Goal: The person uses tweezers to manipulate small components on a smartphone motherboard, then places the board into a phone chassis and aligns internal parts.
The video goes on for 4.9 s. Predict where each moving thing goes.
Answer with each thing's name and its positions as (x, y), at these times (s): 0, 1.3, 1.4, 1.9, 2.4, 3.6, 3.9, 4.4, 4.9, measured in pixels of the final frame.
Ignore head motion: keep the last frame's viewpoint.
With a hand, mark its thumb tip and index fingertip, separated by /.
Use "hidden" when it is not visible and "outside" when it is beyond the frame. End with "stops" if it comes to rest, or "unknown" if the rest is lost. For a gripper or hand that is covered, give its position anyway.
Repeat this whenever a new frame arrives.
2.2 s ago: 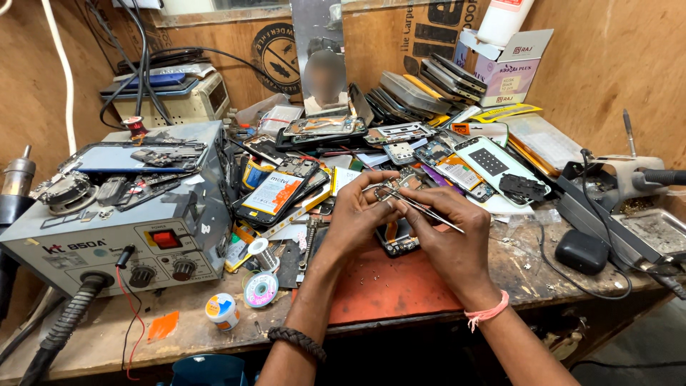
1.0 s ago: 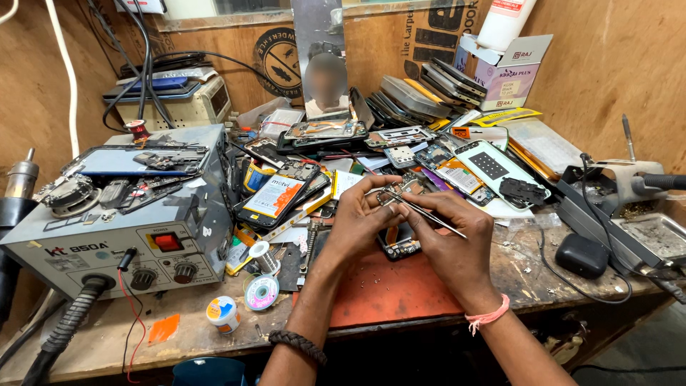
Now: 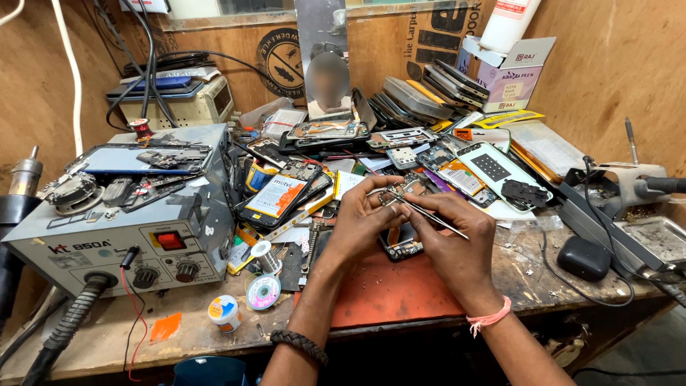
left hand: (399, 204)/(401, 180) (399, 204)/(400, 181) (397, 203)/(399, 180) (397, 204)/(400, 178) (395, 208)/(387, 173) (398, 209)/(396, 178) stops

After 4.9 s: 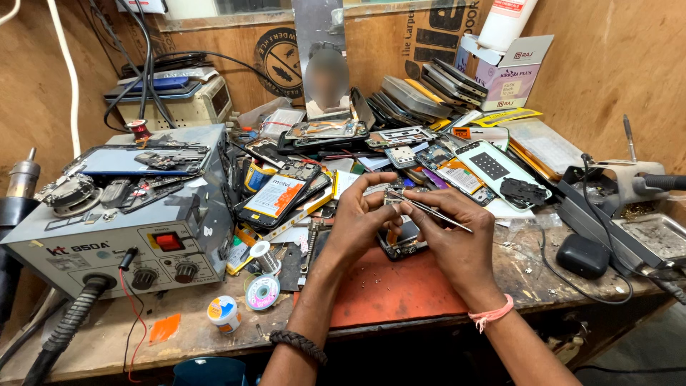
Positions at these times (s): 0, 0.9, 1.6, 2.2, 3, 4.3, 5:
small smartphone motherboard: (393, 196) (394, 193) (393, 193) (392, 195) (361, 186) (353, 192) (358, 179)
metal tweezers: (436, 213) (441, 210) (441, 209) (440, 211) (467, 198) hidden hidden
phone chassis with orange flex cable: (399, 229) (399, 229) (399, 229) (399, 229) (399, 229) (399, 229) (397, 209)
left hand: (398, 207)/(394, 177) (397, 208)/(395, 176) (397, 208)/(395, 179) (395, 206)/(396, 179) (358, 187)/(347, 177) (346, 189)/(338, 177) (354, 181)/(344, 172)
right hand: (406, 208)/(405, 189) (409, 206)/(411, 186) (408, 206)/(409, 188) (407, 209)/(407, 189) (441, 186)/(446, 173) (402, 212)/(418, 197) (389, 239)/(419, 190)

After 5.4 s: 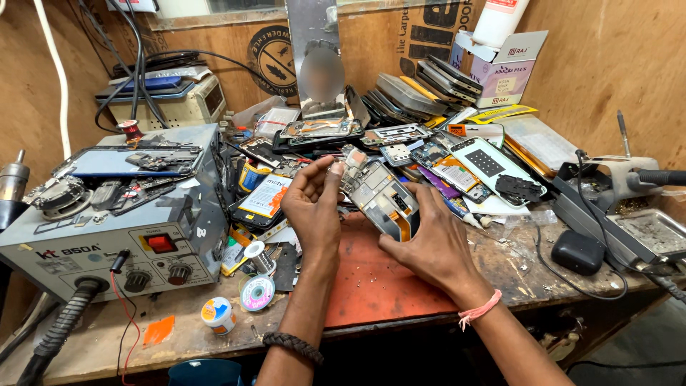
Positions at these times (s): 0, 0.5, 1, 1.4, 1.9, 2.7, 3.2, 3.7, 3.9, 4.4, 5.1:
small smartphone motherboard: (349, 169) (355, 193) hidden hidden hidden hidden hidden hidden hidden hidden hidden
phone chassis with orange flex cable: (386, 202) (401, 190) (398, 195) (380, 206) (384, 203) (389, 196) stops
left hand: (337, 167)/(330, 159) (345, 187)/(347, 181) (373, 201)/(370, 201) (361, 181)/(364, 183) (362, 181)/(362, 182) (382, 184)/(380, 168) (383, 185)/(381, 173) (386, 186)/(385, 171) stops
right hand: (385, 238)/(408, 186) (392, 221)/(427, 175) (392, 227)/(422, 181) (393, 218)/(402, 187) (466, 234)/(466, 230) (401, 159)/(402, 149) (387, 175)/(389, 161) (388, 176)/(388, 163) (389, 175)/(391, 162) stops

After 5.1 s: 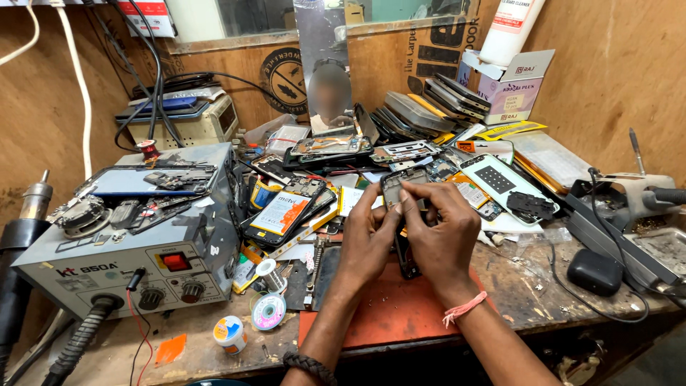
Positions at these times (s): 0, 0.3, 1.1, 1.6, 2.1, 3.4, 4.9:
right hand: (405, 194)/(407, 181) (404, 192)/(406, 181) (407, 196)/(410, 185) (404, 196)/(408, 185) (404, 196)/(408, 183) (409, 195)/(411, 181) (419, 196)/(420, 189)

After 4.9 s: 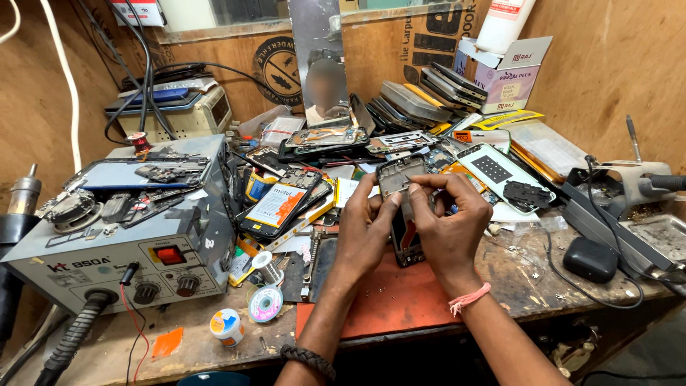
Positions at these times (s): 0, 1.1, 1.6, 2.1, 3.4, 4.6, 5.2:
left hand: (397, 197)/(393, 177) (404, 204)/(393, 174) (404, 203)/(397, 175) (404, 208)/(397, 174) (406, 206)/(400, 173) (412, 210)/(403, 195) (409, 206)/(402, 195)
right hand: (415, 186)/(417, 178) (401, 194)/(401, 184) (403, 194)/(400, 184) (408, 188)/(403, 181) (403, 185)/(403, 173) (421, 173)/(422, 165) (417, 176)/(417, 169)

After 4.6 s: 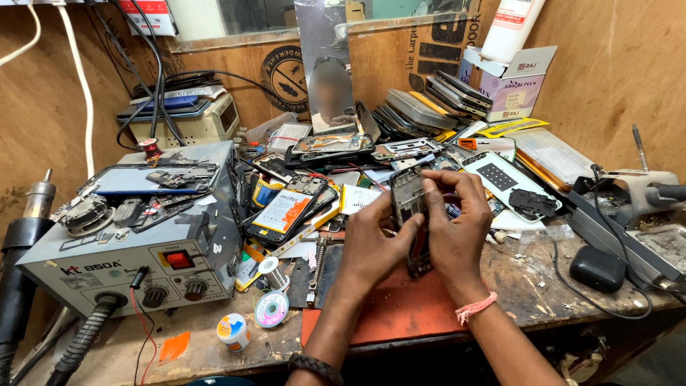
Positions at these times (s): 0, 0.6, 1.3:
right hand: (427, 181)/(428, 174) (423, 185)/(423, 177) (408, 189)/(411, 168)

